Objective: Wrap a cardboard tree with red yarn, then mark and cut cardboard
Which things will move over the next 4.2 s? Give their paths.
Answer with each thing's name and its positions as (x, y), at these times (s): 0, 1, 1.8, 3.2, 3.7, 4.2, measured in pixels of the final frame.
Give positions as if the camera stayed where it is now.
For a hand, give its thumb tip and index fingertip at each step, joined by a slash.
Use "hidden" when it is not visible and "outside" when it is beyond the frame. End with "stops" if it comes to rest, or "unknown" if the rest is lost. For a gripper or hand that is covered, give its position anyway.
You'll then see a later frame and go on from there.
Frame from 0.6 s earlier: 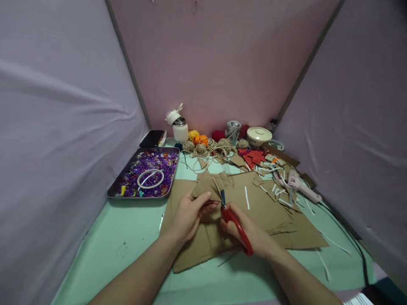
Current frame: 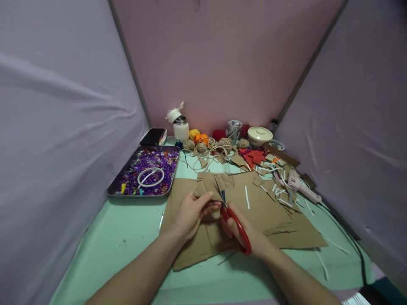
red-handled scissors: (228, 213) (231, 213) (225, 223) (220, 224) stops
small marked cardboard piece: (207, 186) (194, 176) (205, 178) (206, 181) (205, 181) (212, 187)
left hand: (216, 192)/(216, 193) (198, 180)/(198, 175) (196, 178)/(198, 182) (196, 181)/(194, 194) (195, 181)/(194, 194) (204, 186)/(201, 199)
right hand: (226, 220)/(227, 224) (226, 223)/(232, 222) (220, 239)/(227, 233) (221, 233)/(219, 235) (219, 233)/(218, 235) (220, 229)/(221, 233)

